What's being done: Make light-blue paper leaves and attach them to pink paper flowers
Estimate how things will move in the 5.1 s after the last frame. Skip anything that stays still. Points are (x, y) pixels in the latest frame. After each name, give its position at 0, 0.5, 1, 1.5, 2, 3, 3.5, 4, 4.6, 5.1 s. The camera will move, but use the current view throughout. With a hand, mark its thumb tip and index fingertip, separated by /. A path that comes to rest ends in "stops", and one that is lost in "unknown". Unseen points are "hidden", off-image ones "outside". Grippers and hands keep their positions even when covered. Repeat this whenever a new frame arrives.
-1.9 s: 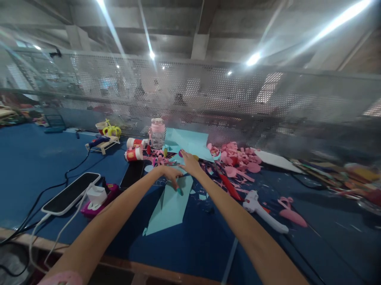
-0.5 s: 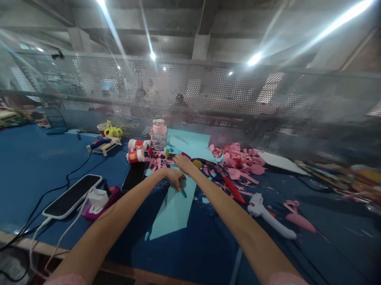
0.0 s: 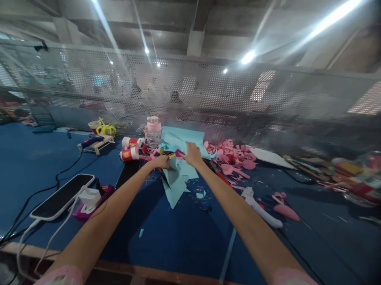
irregularly cut light-blue paper sheet: (176, 179) (178, 164) stops
folded light-blue paper sheet: (186, 145) (202, 131) (196, 157) (166, 197) (176, 205) (176, 207) (175, 206) (178, 206) stops
red utility knife: (224, 180) (224, 180) (224, 180) (224, 180) (215, 181) (195, 184) (197, 184) (198, 184) (199, 184) (216, 173)
clear plastic stencil ruler: hidden hidden hidden (159, 181) (159, 181) (172, 183) (173, 180) (175, 184) (176, 182) (189, 181)
left hand: (170, 170)/(169, 164) (167, 155)/(164, 142) (183, 160)/(192, 160) (182, 212)/(181, 196) (193, 238)/(202, 212) (165, 180)/(164, 168) (168, 178)/(162, 169) (167, 188)/(161, 170) (164, 183)/(161, 171) (179, 185)/(177, 174)
right hand: (182, 152)/(184, 145) (206, 140)/(204, 144) (213, 167)/(208, 166) (192, 199)/(185, 195) unknown

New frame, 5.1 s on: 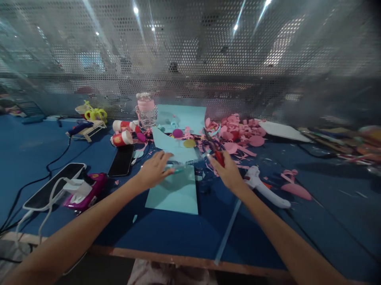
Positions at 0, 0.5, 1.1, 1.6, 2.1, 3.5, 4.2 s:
red utility knife: (217, 153) (210, 166) (215, 154) (205, 158) (218, 153) (223, 152) (222, 153)
clear plastic stencil ruler: (183, 165) (185, 178) (182, 175) (180, 173) stops
left hand: (174, 169)/(173, 157) (188, 213)/(201, 190) (188, 203)/(198, 177) (189, 201)/(199, 177) (192, 207)/(194, 178) (192, 203)/(193, 176) (191, 203)/(193, 176)
right hand: (207, 157)/(213, 159) (203, 165)/(204, 169) (211, 157)/(213, 158) (199, 163)/(200, 166) (215, 155)/(219, 157) (218, 153)/(223, 149) (217, 154)/(220, 149)

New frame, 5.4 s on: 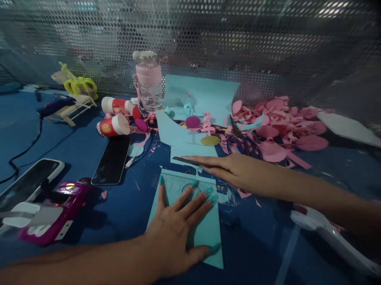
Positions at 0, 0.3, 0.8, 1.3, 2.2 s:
red utility knife: (205, 165) (200, 165) (193, 167) (187, 172) (187, 172)
right hand: (206, 170)/(189, 159) (202, 167)/(184, 158) (196, 169)/(177, 160) (193, 173)/(174, 168) (191, 176)/(175, 168)

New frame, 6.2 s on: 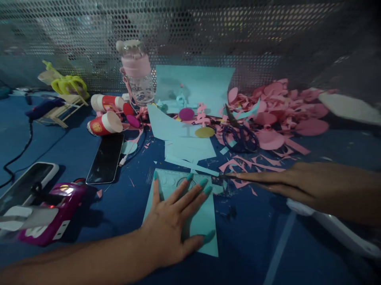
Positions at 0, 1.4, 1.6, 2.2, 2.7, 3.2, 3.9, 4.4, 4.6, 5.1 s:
narrow light-blue paper strip: (196, 167) (220, 148) (228, 150) (209, 160) (203, 155) (208, 164) (199, 167) (194, 176) (195, 178) (203, 171)
left hand: (206, 241)/(211, 193) (191, 177)/(178, 159) (202, 175)/(189, 145) (202, 186)/(195, 178) (193, 174)/(187, 171) (196, 174)/(185, 175) (192, 168)/(182, 173) (198, 175)/(186, 177) (198, 174)/(190, 177) (201, 182)/(195, 180)

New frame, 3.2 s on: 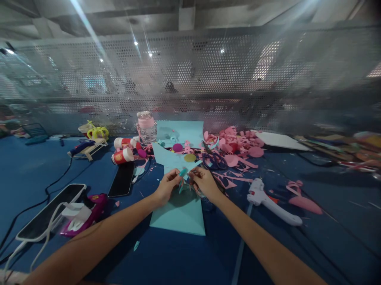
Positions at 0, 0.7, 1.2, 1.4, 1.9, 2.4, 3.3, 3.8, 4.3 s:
narrow light-blue paper strip: (189, 169) (185, 171) (182, 176) (183, 177) (187, 173) (190, 174) (195, 169) (194, 170) (192, 172)
left hand: (183, 174)/(178, 179) (181, 171)/(176, 180) (184, 175)/(179, 181) (184, 175)/(181, 180) (187, 181)/(184, 181) (187, 181)/(186, 185) (185, 177)/(181, 172) (186, 181)/(184, 180) (187, 181)/(184, 179)
right hand: (187, 171)/(187, 174) (191, 170)/(193, 160) (181, 177)/(185, 181) (181, 179)/(185, 183) (189, 171)/(191, 174) (193, 166)/(195, 173) (194, 165)/(198, 170) (193, 167)/(199, 173) (194, 168)/(200, 158)

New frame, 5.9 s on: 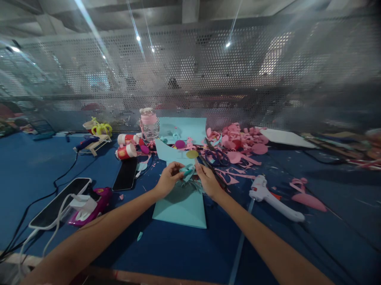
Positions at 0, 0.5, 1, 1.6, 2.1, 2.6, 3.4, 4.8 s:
left hand: (187, 173)/(183, 168) (185, 171)/(178, 162) (186, 172)/(185, 167) (187, 174)/(183, 170) (186, 170)/(184, 172) (183, 169)/(180, 169) (182, 166)/(179, 167) (183, 169)/(180, 164)
right hand: (194, 165)/(195, 175) (190, 168)/(194, 174) (184, 177)/(186, 178) (184, 178)/(189, 181) (183, 179)/(191, 182) (185, 175)/(189, 180) (184, 172)/(190, 178) (185, 171)/(189, 177)

